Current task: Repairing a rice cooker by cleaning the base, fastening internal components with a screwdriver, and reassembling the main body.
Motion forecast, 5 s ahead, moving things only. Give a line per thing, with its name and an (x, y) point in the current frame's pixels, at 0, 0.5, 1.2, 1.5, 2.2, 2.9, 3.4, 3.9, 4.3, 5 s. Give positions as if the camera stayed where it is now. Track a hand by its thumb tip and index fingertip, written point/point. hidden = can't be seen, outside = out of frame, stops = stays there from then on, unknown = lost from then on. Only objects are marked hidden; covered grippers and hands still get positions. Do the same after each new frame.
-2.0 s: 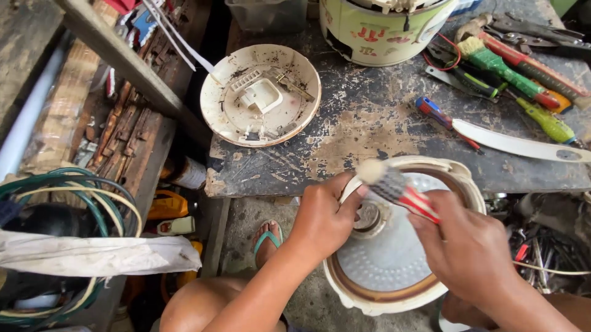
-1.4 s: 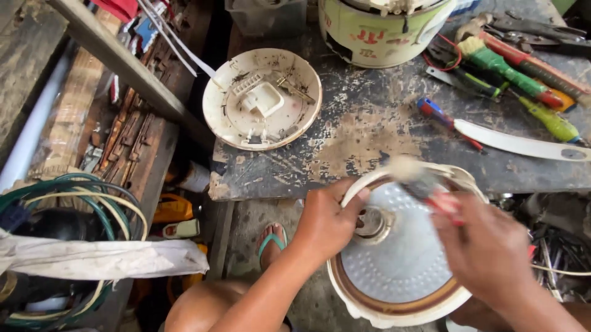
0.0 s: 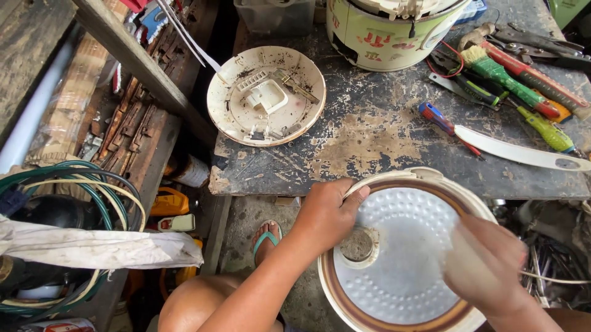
white rice cooker lid: (404, 251) (403, 246) (421, 204) (441, 139) (433, 125) (401, 152) (388, 186) (387, 173) (389, 160) (388, 158)
flag-patterned screwdriver: (476, 267) (506, 264) (530, 95) (528, 95) (521, 93) stops
left hand: (366, 188)/(348, 209) (369, 187)/(345, 207) (366, 174)/(364, 159) (366, 138)/(361, 97) (385, 136)/(389, 102) (377, 156)/(381, 133) (389, 203)/(383, 193) (353, 239)/(392, 204) (382, 206)/(405, 192) (411, 193)/(401, 184)
right hand: (461, 247)/(472, 234) (444, 230)/(458, 221) (528, 112)/(544, 102) (531, 116)/(534, 96) (481, 130)/(488, 87) (449, 174)/(459, 129) (446, 209)/(441, 181) (435, 234)/(413, 191) (438, 215)/(412, 173) (440, 215)/(410, 170)

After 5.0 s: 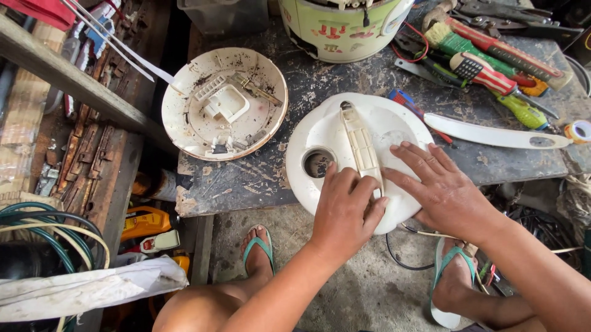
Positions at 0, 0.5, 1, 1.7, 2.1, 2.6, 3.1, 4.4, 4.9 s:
white rice cooker lid: (361, 161) (363, 163) (361, 164) (358, 164) (359, 163) (359, 164) (357, 164) (383, 152) (387, 151)
long white handle cover: (496, 136) (479, 130) (424, 115) (363, 144) (361, 152) (360, 156) (358, 157) (360, 130) (360, 124)
left hand: (385, 198)/(375, 190) (340, 169)/(344, 150) (355, 166)/(349, 145) (355, 170)/(350, 144) (361, 172)/(350, 145) (364, 171)/(347, 142) (364, 171)/(343, 137) (364, 132)/(343, 95) (357, 128)/(340, 94)
right hand: (421, 212)/(385, 172) (487, 144)/(483, 129) (428, 149)/(431, 123) (376, 159)/(372, 144) (376, 160)/(372, 152) (376, 164)/(375, 146) (376, 164)/(375, 146) (379, 137)/(378, 114) (374, 139)/(373, 118)

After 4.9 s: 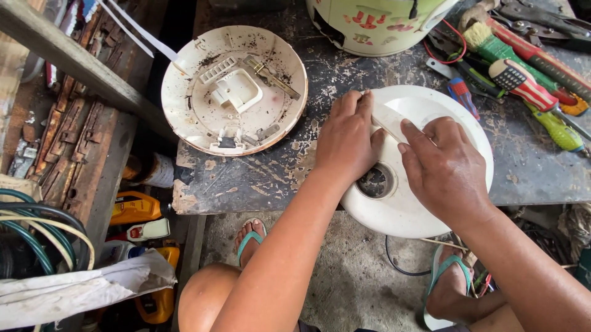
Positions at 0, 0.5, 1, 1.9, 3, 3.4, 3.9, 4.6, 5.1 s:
white rice cooker lid: (415, 160) (415, 160) (415, 162) (410, 161) (410, 160) (406, 177) (411, 185) (406, 184) (398, 195)
long white handle cover: (399, 131) (405, 136) (414, 151) (419, 156) (418, 149) (416, 156) (429, 174) (430, 171) (431, 163)
left hand: (383, 131)/(367, 91) (387, 130)/(366, 88) (379, 129)/(375, 94) (388, 136)/(419, 111) (412, 144)/(372, 127) (410, 154)/(413, 144) (421, 185)/(430, 170) (440, 193)/(422, 157) (434, 178)/(423, 153)
right hand: (404, 146)/(405, 122) (405, 129)/(409, 131) (403, 126)/(394, 138) (419, 144)/(412, 128) (440, 174)/(433, 139) (413, 208)/(406, 184) (478, 178)/(480, 124) (469, 164)/(469, 129) (446, 169)/(447, 130)

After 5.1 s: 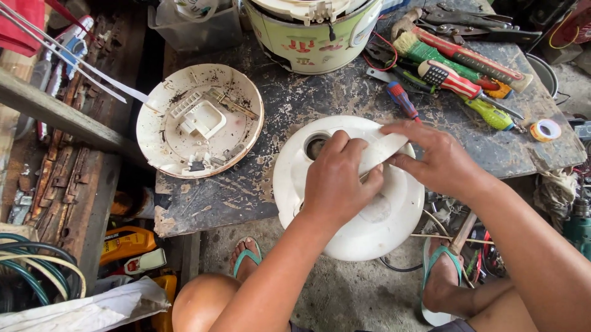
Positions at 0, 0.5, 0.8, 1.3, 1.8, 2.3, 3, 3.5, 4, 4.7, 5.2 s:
white rice cooker lid: (349, 187) (348, 184) (354, 183) (346, 182) (346, 165) (347, 180) (339, 180) (338, 180) (338, 178) (337, 183) (337, 172)
long white handle cover: (371, 155) (340, 131) (328, 122) (350, 137) (363, 154) (362, 163) (356, 160) stops
green rice cooker body: (312, 30) (312, 30) (312, 30) (312, 30) (312, 30) (312, 30) (312, 30) outside (258, 24) (150, 79) (150, 86)
left hand: (374, 168)/(363, 148) (347, 147)/(336, 129) (328, 144)/(318, 131) (337, 161)/(330, 140) (356, 177)/(342, 153) (362, 182)/(352, 159) (351, 177)/(347, 155) (352, 176)/(347, 162) (354, 172)/(346, 160) (348, 177)/(343, 180) (352, 173)/(344, 152)
right hand: (387, 159)/(380, 125) (387, 158)/(379, 138) (390, 165)/(379, 138) (393, 164)/(385, 141) (448, 111)/(444, 103) (409, 119)/(413, 98) (351, 57)/outside (359, 23)/outside unknown

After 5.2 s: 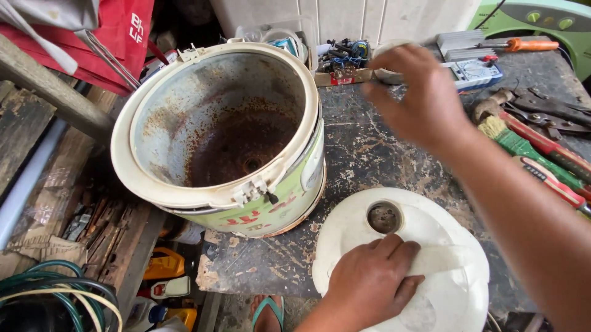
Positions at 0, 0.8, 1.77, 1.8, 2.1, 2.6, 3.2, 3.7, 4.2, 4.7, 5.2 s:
white rice cooker lid: (401, 269) (399, 256) (399, 256) (399, 256) (398, 253) (398, 252) (402, 245) stops
long white handle cover: (429, 259) (430, 258) (422, 264) (421, 264) (418, 267) (421, 268) (424, 263) stops
small plastic bowl of screws: (392, 57) (398, 74) (440, 167) stops
blue and red screwdriver: (484, 197) (484, 197) (484, 197) (484, 197) (486, 202) (530, 143) (525, 133) (520, 135) (515, 137) (516, 138) (499, 145)
left hand: (420, 277)/(412, 248) (422, 278)/(415, 249) (413, 278)/(415, 250) (412, 279)/(414, 250) (408, 280)/(410, 251) (408, 278)/(410, 253) (417, 273)/(410, 250) stops
right hand: (364, 90)/(371, 71) (408, 89)/(407, 89) (488, 207)/(503, 203) (485, 209)/(499, 201) (480, 214)/(486, 215) (508, 165)/(536, 149) (498, 154)/(517, 140) (497, 156)/(526, 143) (491, 157)/(516, 144) (491, 158)/(515, 142) (481, 165)/(500, 152)

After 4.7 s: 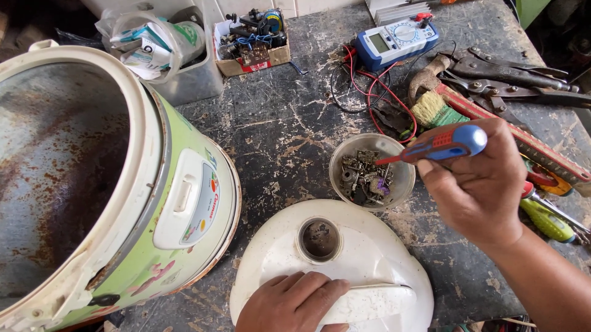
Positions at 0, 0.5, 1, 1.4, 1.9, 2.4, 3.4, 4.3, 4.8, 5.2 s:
white rice cooker lid: (331, 280) (331, 280) (330, 280) (331, 279) (331, 279) (331, 279) (325, 314) (325, 319) (322, 325) (325, 318)
long white handle cover: (358, 302) (359, 303) (358, 304) (358, 303) (358, 303) (358, 303) (352, 304) (344, 281) (359, 281) (366, 276)
blue and red screwdriver: (441, 147) (425, 151) (430, 147) (429, 151) (416, 151) (421, 149) outside outside outside outside
left hand: (350, 324)/(344, 283) (352, 322)/(345, 283) (350, 323)/(345, 283) (351, 323)/(345, 283) (350, 323)/(344, 282) (350, 322)/(343, 282) (336, 328)/(335, 289) (334, 307)/(337, 263) outside/(367, 312) (392, 325)/(378, 311)
right hand: (421, 163)/(446, 141) (414, 168)/(433, 151) (419, 164)/(442, 148) (419, 166)/(438, 150) (407, 168)/(424, 150) (409, 166)/(426, 148) (557, 260)/outside outside outside outside

